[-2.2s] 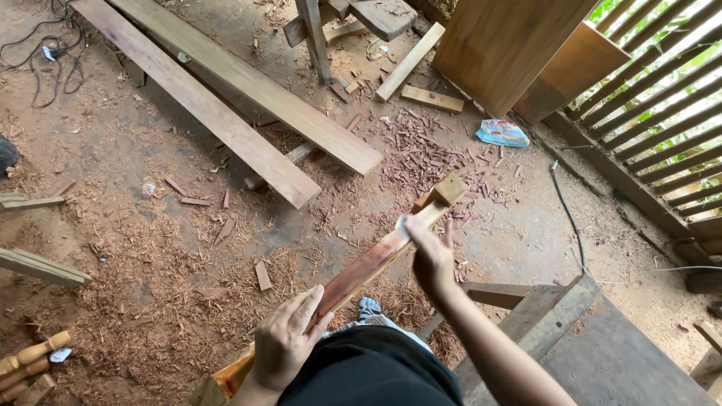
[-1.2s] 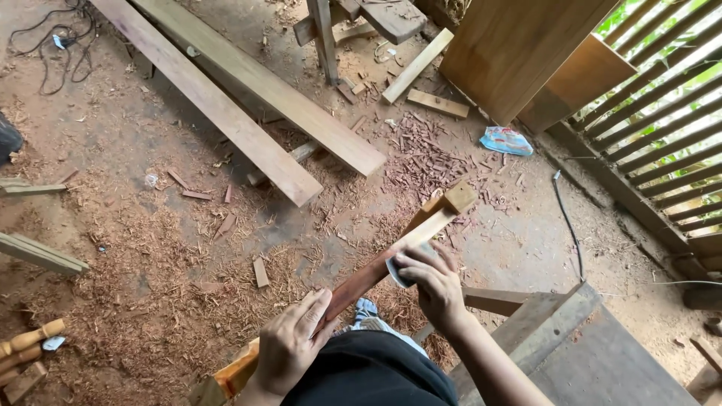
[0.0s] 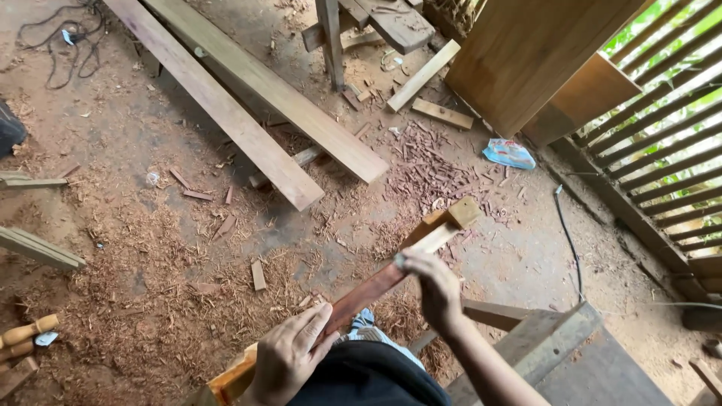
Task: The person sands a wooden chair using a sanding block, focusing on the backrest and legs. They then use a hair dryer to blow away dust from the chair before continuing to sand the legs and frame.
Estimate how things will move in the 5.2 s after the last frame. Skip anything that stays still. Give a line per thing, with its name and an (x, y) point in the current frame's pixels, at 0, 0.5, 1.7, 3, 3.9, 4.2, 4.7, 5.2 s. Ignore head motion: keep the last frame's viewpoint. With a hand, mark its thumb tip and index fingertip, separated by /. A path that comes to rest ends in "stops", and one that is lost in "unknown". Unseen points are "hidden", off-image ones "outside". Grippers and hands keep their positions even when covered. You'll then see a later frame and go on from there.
wooden chair backrest frame: (353, 302) (352, 303) (353, 298) (351, 301) (334, 321) (351, 322) (362, 311) (300, 286)
small grey sanding block: (403, 263) (422, 247) (406, 266) (419, 240) (375, 273) (412, 263) (433, 263) (337, 262)
left hand: (338, 340)/(326, 306) (336, 340)/(324, 306) (332, 341)/(320, 306) (333, 331)/(320, 300) (346, 337)/(319, 300) (359, 341)/(321, 305) (332, 355)/(339, 311) (292, 316)/(292, 284)
right hand: (413, 265)/(407, 259) (424, 251)/(420, 250) (423, 271)/(413, 266) (418, 249)/(410, 244) (358, 311)/(346, 298) (382, 295)/(379, 280) (402, 271)/(412, 259) (323, 262)/(363, 241)

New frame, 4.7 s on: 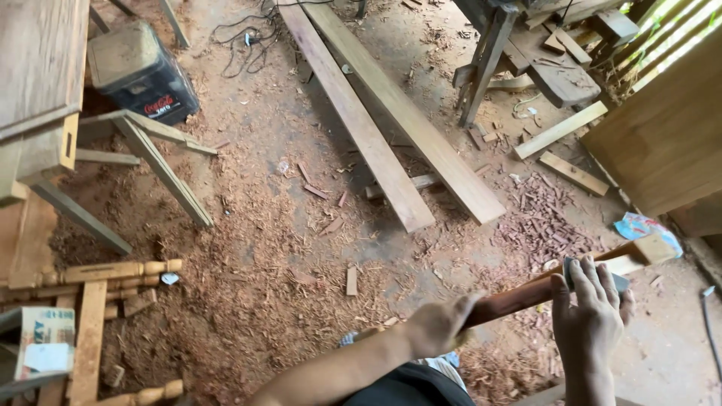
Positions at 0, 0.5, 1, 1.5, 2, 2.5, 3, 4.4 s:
wooden chair backrest frame: (505, 304) (448, 265) (451, 255) (461, 259) (455, 257) (460, 255) stops
small grey sanding block: (591, 279) (495, 251) hidden hidden hidden hidden hidden (519, 231)
left hand: (467, 336)/(479, 299) (431, 291)/(442, 260) (418, 284)/(423, 251) (422, 289)/(430, 252) (439, 249)/(449, 246) (439, 257)/(452, 238) (438, 252)/(451, 235) (423, 258)/(435, 240)
right hand: (553, 280)/(564, 270) (481, 247)/(529, 238) (512, 227)/(535, 219) (525, 221)/(552, 214) (524, 234)/(552, 221) (514, 257)/(538, 229) (530, 226)/(526, 202) (541, 231)/(518, 212)

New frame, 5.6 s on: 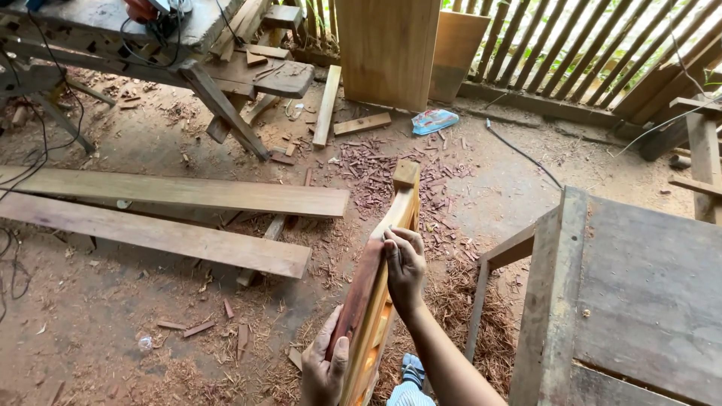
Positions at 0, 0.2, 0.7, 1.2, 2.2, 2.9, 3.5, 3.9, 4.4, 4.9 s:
small grey sanding block: (388, 237) (399, 209) (388, 207) (382, 211) (380, 242) (385, 230) (388, 234) (398, 222) (396, 201) (388, 207)
left hand: (341, 339)/(337, 312) (332, 332)/(327, 306) (326, 330)/(321, 304) (328, 330)/(326, 305) (337, 341)/(336, 314) (342, 349)/(338, 325) (342, 354)/(336, 330) (338, 351)/(334, 330) (324, 342)/(321, 319) (321, 339)/(317, 317)
right hand: (387, 244)/(386, 233) (394, 217)/(392, 213) (388, 215)/(385, 208) (388, 217)/(381, 212) (391, 242)/(378, 237) (394, 230)/(385, 235) (397, 236)/(385, 234) (403, 229)/(392, 224) (398, 213)/(392, 202) (392, 218)/(388, 204)

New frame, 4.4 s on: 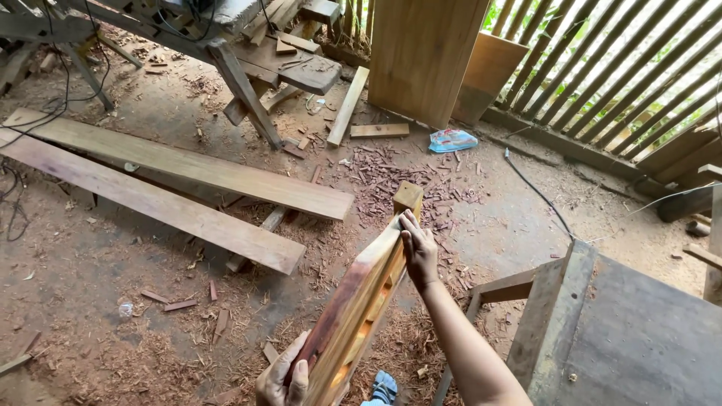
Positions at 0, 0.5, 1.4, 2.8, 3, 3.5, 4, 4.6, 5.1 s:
wooden chair backrest frame: (354, 312) (353, 313) (335, 340) (281, 372) (262, 375) (276, 372) (289, 356) (299, 360) (306, 344)
small grey sanding block: (402, 222) (392, 228) (370, 243) hidden hidden (300, 355) (305, 358) (326, 362) (310, 359)
left hand: (301, 362)/(302, 335) (299, 358)/(298, 332) (286, 370)/(291, 341) (243, 404)/(291, 338) (223, 402)/(288, 336) outside/(280, 366) outside/(300, 366) outside/(316, 374) outside/(297, 371)
right hand: (402, 235)/(397, 221) (395, 240)/(393, 224) (375, 254)/(370, 244) (340, 261)/(357, 243) (285, 353)/(309, 312) (275, 366)/(322, 323) (268, 369)/(332, 327) (294, 366)/(352, 332) (275, 365)/(334, 331)

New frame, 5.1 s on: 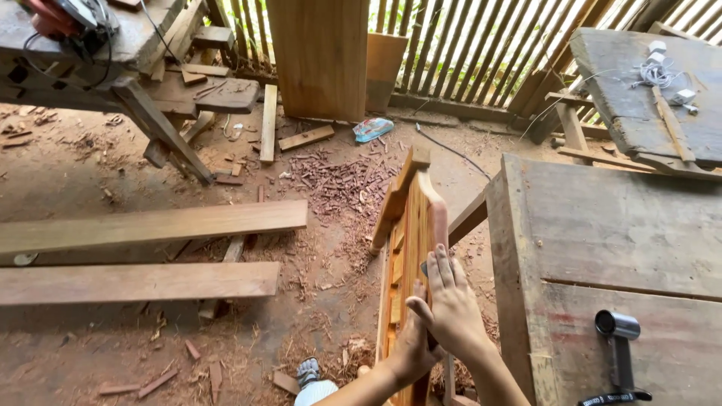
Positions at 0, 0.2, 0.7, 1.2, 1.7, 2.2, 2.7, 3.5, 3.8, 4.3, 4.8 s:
wooden chair backrest frame: (410, 271) (400, 270) (386, 258) (389, 257) (378, 212) (374, 206) (374, 197) (383, 203) (382, 218) (385, 205) (390, 205)
small grey sanding block: (429, 268) (426, 262) (420, 247) (439, 265) (413, 227) (393, 196) (398, 181) hidden hidden hidden hidden
left hand: (444, 340)/(419, 286) (432, 339)/(415, 279) (406, 279)/(407, 243) (451, 249)/(444, 243) (427, 188)/(428, 194) (416, 181)/(414, 193) (415, 186)/(396, 187) (414, 165)/(408, 178) (420, 166)/(417, 184) (417, 160)/(423, 173) (416, 155)/(426, 174)
right hand: (406, 282)/(433, 245) (392, 220)/(423, 197) (424, 255)/(435, 239) (419, 264)/(479, 249) (372, 230)/(445, 233) (363, 244)/(427, 234) (363, 236)/(427, 229) (376, 245)/(440, 240) (382, 253)/(444, 250) (383, 247)/(440, 241) (386, 249)/(441, 238)

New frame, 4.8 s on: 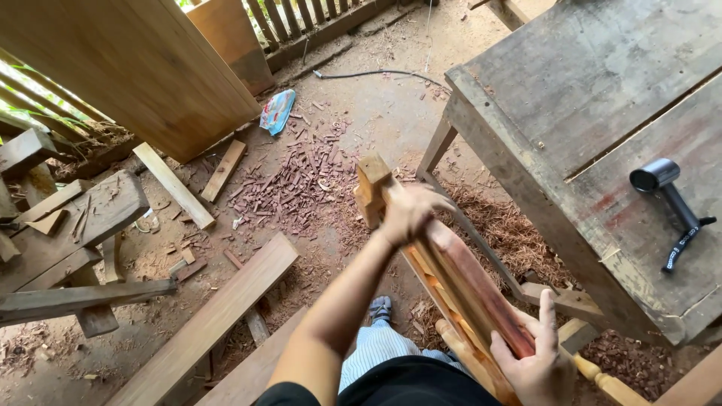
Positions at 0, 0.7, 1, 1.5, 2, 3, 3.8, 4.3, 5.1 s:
wooden chair backrest frame: (453, 282) (452, 277) (454, 281) (451, 282) (461, 275) (470, 286) (472, 288) (471, 280) (471, 289)
left hand: (436, 209)/(451, 211) (435, 211)/(447, 210) (455, 212)/(461, 218) (468, 213)/(462, 228) (515, 263)/(484, 275) (547, 264)/(508, 263) (521, 288)/(525, 249) (472, 247)/(443, 201) (537, 250)/(524, 189)
right hand: (496, 338)/(553, 294) (495, 332)/(545, 292) (496, 332)/(549, 287) (494, 328)/(554, 284) (501, 338)/(586, 310) (536, 389)/(546, 371) (542, 389)/(547, 384) (542, 384)/(551, 372) (539, 389)/(548, 374)

